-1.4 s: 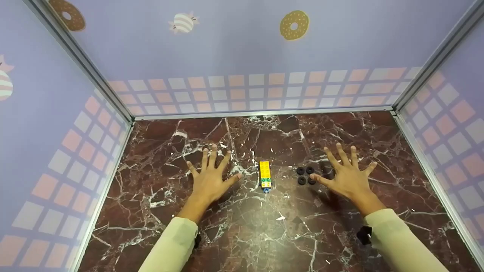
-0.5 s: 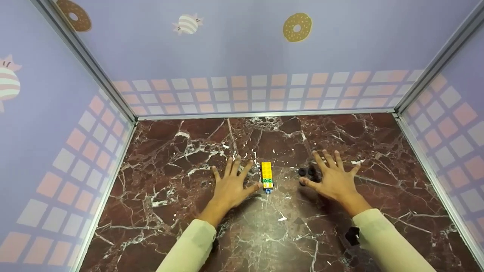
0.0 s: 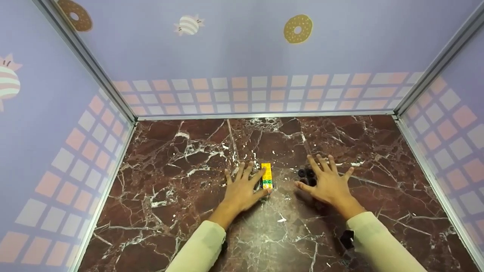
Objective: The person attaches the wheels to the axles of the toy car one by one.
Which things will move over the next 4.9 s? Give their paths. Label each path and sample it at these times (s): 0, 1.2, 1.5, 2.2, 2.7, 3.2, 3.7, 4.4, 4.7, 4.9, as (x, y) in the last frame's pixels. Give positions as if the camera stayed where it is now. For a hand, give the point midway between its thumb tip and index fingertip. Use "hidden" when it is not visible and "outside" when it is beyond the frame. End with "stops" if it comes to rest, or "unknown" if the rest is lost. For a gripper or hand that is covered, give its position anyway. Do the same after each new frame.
yellow toy brick car: (266, 176) (266, 176) (266, 175) (264, 173) (262, 172) (259, 170) stops

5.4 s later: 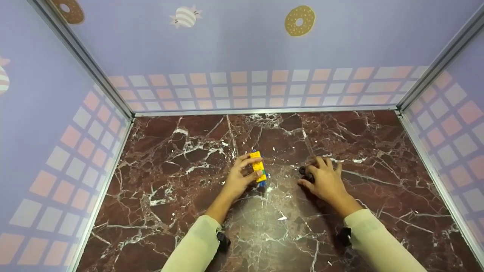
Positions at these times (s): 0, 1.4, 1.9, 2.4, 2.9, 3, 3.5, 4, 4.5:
small black toy wheel: (308, 176) (304, 168) (297, 163) (290, 161) (286, 161) (285, 162) (281, 162) (277, 162) (273, 163)
right hand: (301, 175) (300, 165) (294, 160) (286, 158) (281, 158) (280, 158) (276, 159) (271, 160) (269, 160)

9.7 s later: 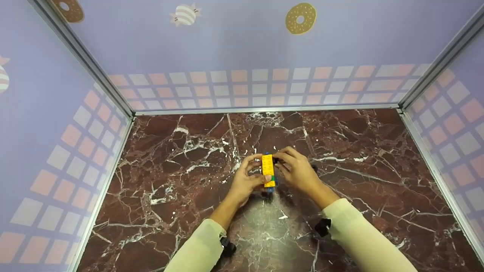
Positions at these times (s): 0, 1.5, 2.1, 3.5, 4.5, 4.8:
right hand: (271, 157) (297, 165) (306, 167) (311, 174) (308, 170) (303, 169)

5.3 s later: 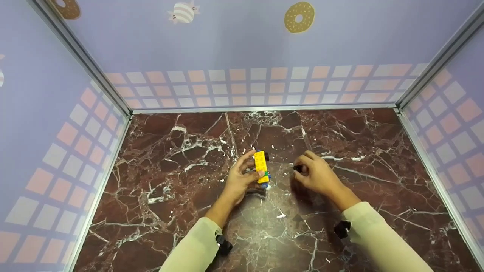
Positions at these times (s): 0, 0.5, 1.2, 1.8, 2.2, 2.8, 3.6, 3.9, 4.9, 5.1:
small black toy wheel: (298, 168) (289, 168) (278, 173) (273, 176) (272, 177) (271, 176) (273, 175) stops
right hand: (293, 167) (283, 166) (273, 172) (270, 175) (268, 176) (267, 174) (268, 173) (269, 174) stops

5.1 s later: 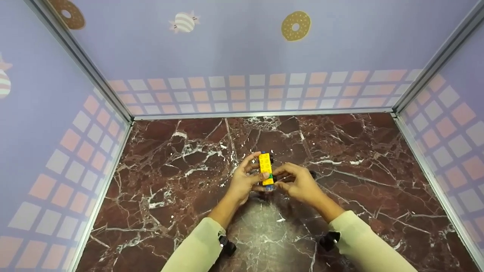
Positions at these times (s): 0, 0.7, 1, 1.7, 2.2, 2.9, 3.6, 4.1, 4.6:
small black toy wheel: (271, 159) (270, 159) (270, 159) (271, 159) (264, 158) (254, 166) hidden hidden hidden
small black toy wheel: (275, 178) (273, 177) (274, 177) (275, 177) (276, 172) (275, 162) (272, 164) (267, 165) (265, 166)
left hand: (261, 160) (259, 159) (257, 155) (260, 155) (253, 157) (255, 166) (265, 172) stops
right hand: (271, 177) (266, 176) (266, 176) (268, 173) (274, 167) (279, 159) (279, 156) (275, 156) (272, 158)

